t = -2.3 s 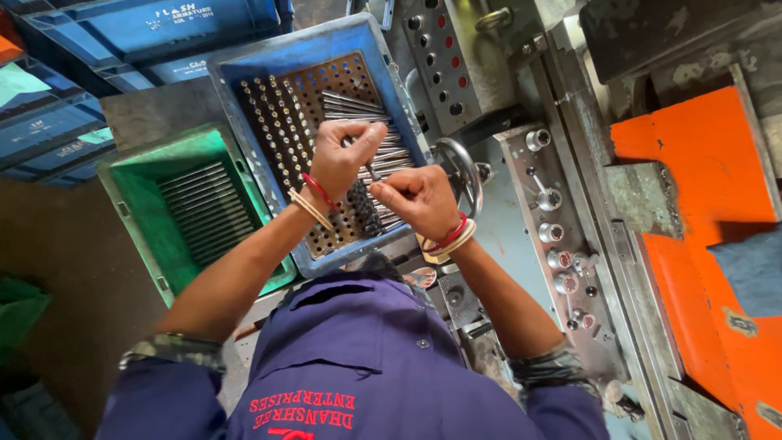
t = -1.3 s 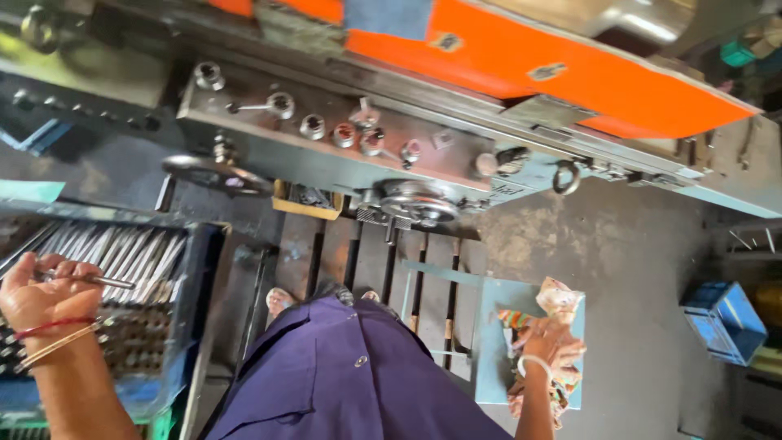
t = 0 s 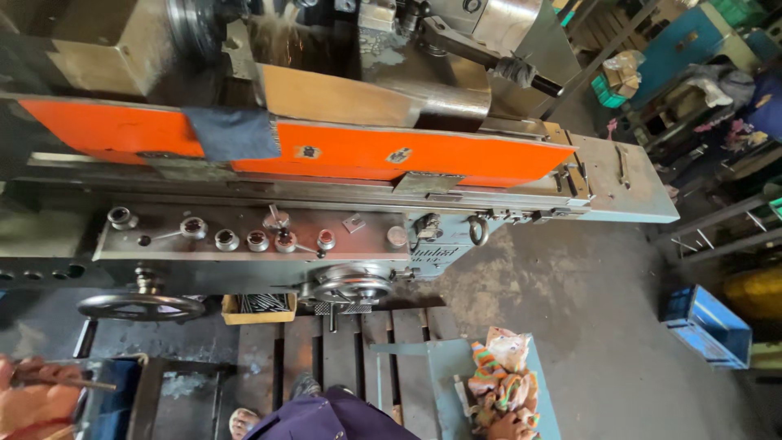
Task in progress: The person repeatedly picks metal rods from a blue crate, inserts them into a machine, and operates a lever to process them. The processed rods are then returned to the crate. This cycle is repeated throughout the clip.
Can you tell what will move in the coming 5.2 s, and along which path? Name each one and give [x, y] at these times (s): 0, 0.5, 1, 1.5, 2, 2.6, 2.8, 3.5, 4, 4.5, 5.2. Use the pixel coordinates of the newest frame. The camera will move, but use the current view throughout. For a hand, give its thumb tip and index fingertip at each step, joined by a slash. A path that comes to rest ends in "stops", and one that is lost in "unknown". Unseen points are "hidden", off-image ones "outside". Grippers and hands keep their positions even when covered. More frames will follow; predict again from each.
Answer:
steel rod: [71, 381] outside [98, 220] [226, 53] [295, 52] [296, 56] [298, 57] [297, 57] [299, 56] [285, 22] [284, 17]
steel rod: hidden hidden hidden hidden [276, 9] [287, 17] [287, 16] [285, 15] [275, 42] [267, 29] [274, 41]
long dark machine lever: [489, 59] [489, 59] [489, 59] [483, 55] [497, 59] [500, 63] [500, 63] [503, 60] [495, 51] [497, 50] [455, 28]
left hand: [33, 344]/[33, 348] outside outside outside outside/[280, 4] outside/[282, 15] outside/[283, 13] outside [283, 17]/[290, 23] [254, 3]/[261, 6] [264, 11]/[272, 11]
right hand: [517, 391]/[523, 398] [422, 339]/[417, 339] [388, 279]/[390, 275] [529, 78]/[541, 76] [540, 60]/[554, 81] [550, 71]/[565, 98] [554, 74]/[567, 102] [551, 69]/[569, 97] [545, 60]/[555, 91] [553, 53]/[562, 82] [506, 59]/[523, 50]

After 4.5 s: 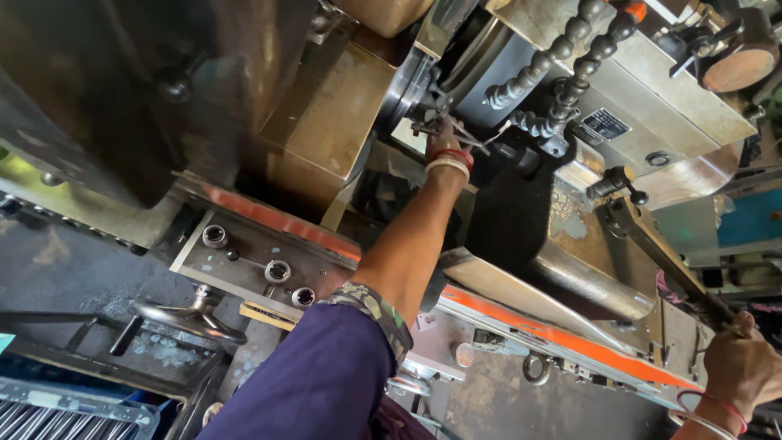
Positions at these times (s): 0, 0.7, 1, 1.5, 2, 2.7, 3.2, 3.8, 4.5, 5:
steel rod: [442, 133] [442, 146] [469, 175] [267, 258] outside outside outside hidden hidden hidden
long dark machine lever: [672, 263] [670, 274] [638, 266] hidden hidden hidden hidden hidden hidden hidden
left hand: [444, 107]/[447, 107] [449, 117]/[455, 116] [483, 147]/[488, 140] [99, 245]/[92, 237] outside outside outside outside outside outside
right hand: [747, 321]/[733, 341] [728, 361]/[745, 349] [443, 340]/[446, 324] [216, 299]/[223, 257] [17, 353]/[31, 378] outside outside outside outside outside

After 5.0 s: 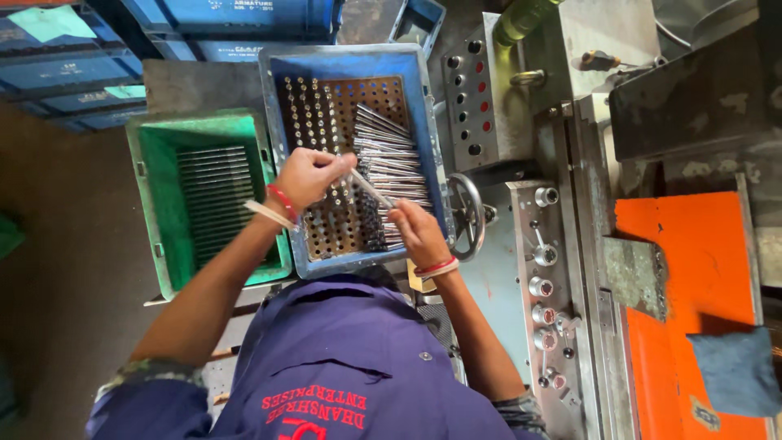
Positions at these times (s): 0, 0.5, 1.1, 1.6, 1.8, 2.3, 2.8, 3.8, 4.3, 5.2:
steel rod: [370, 189] [415, 212] [403, 238] [385, 246] [383, 250] [393, 254] [415, 208] outside [725, 356] [755, 367]
small hex key: hidden hidden [428, 243] [449, 241] [450, 243] [452, 247] [464, 252] hidden hidden hidden
left hand: [347, 160]/[337, 179] [409, 171]/[419, 183] [440, 181]/[435, 189] [455, 209]/[438, 227] [454, 216]/[437, 233] [464, 218]/[443, 238] [446, 173]/[450, 173] outside outside outside
right hand: [392, 213]/[392, 215] [430, 237]/[439, 243] [419, 254]/[432, 246] [456, 256]/[460, 246] [455, 258]/[461, 247] [453, 261]/[450, 280] [473, 267]/[467, 288] outside outside outside

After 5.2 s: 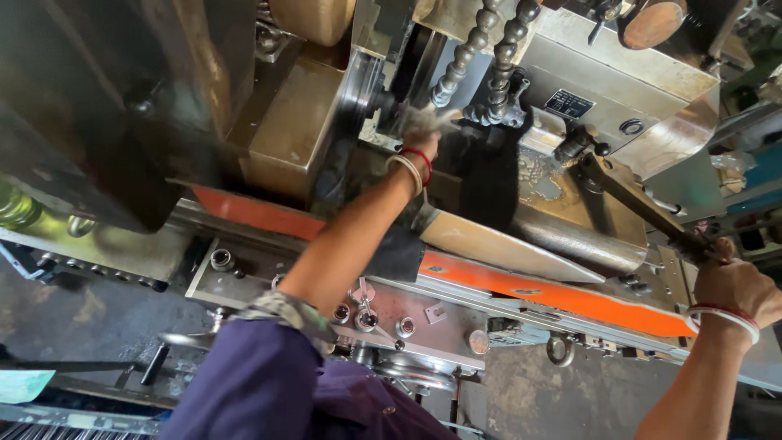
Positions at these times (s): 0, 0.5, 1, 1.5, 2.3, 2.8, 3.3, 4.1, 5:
steel rod: hidden [458, 126] [448, 123] [438, 123] [436, 122] [419, 140] [421, 125] hidden [86, 373]
steel rod: [438, 172] [449, 160] [442, 160] [431, 164] [438, 163] [443, 161] [436, 120] [435, 115] hidden
long dark machine lever: [651, 211] [653, 213] [653, 212] [646, 214] [649, 216] [662, 211] [663, 213] [625, 198] hidden
left hand: [446, 128]/[444, 140] [440, 97]/[444, 115] [433, 91]/[435, 109] [434, 99]/[431, 119] [415, 101]/[421, 111] [426, 119]/[425, 130] [407, 101]/[412, 101] [424, 106]/[426, 109] [43, 342]/[61, 363]
right hand: [726, 249]/[725, 286] [730, 248]/[734, 287] [732, 249]/[735, 286] [726, 249]/[727, 288] [718, 256]/[722, 295] [743, 250]/[735, 276] [746, 250]/[738, 278] [661, 293]/[701, 281] [151, 337]/[165, 343]

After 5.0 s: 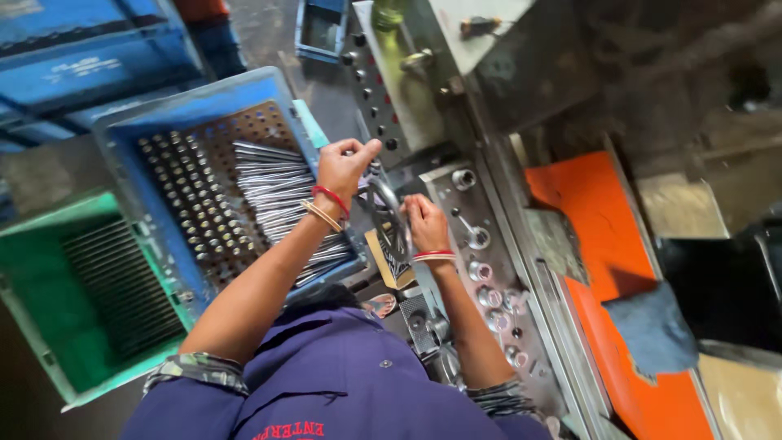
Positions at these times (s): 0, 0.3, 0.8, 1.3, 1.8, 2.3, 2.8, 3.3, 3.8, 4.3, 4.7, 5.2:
steel rod: [373, 183] [339, 175] hidden hidden hidden hidden hidden hidden hidden hidden hidden hidden
steel rod: hidden hidden hidden hidden hidden hidden hidden hidden [241, 241] [275, 254] [252, 258] [230, 289]
small hex key: hidden [354, 169] [306, 154] [265, 141] [274, 161] [278, 207] [277, 215] [278, 234] [269, 249] [283, 260] [296, 270] [284, 272]
left hand: [377, 143]/[368, 163] [346, 140]/[339, 161] [266, 150]/[272, 170] [224, 210]/[218, 219] [247, 242]/[248, 247] [250, 251]/[247, 253] [230, 237]/[231, 241] [243, 245]/[240, 251] [206, 207]/[210, 234] [267, 200]/[278, 208] [294, 225]/[294, 237] [299, 239]/[292, 254]
right hand: [407, 196]/[404, 207] [367, 165]/[356, 184] [301, 185]/[305, 192] [269, 151]/[264, 146] [278, 172]/[273, 166] [281, 218]/[282, 214] [279, 230]/[278, 226] [279, 250]/[279, 243] [264, 264]/[274, 265] [273, 280]/[287, 272] [305, 281]/[305, 273] [301, 288]/[298, 278]

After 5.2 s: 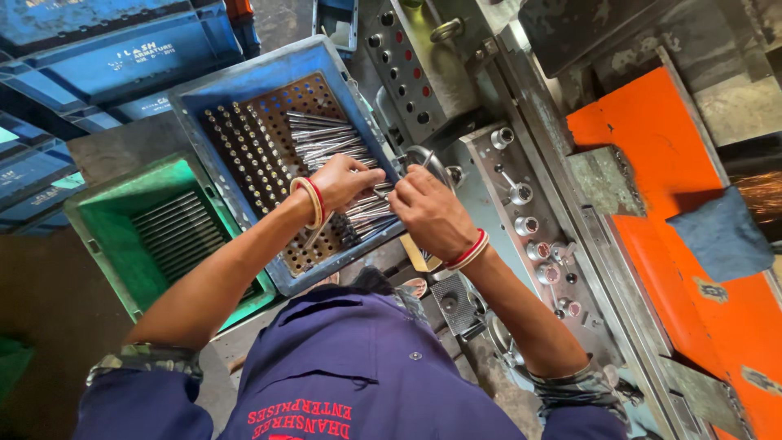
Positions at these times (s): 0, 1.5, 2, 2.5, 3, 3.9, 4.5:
steel rod: [320, 226] [610, 108] [772, 192] [706, 229] [704, 231] [753, 223] [752, 218]
left hand: [382, 173]/[374, 191] [672, 57]/[670, 61] outside [762, 228]/[756, 227] [759, 226]/[752, 224] outside outside
right hand: [399, 208]/[395, 198] outside outside outside outside outside outside

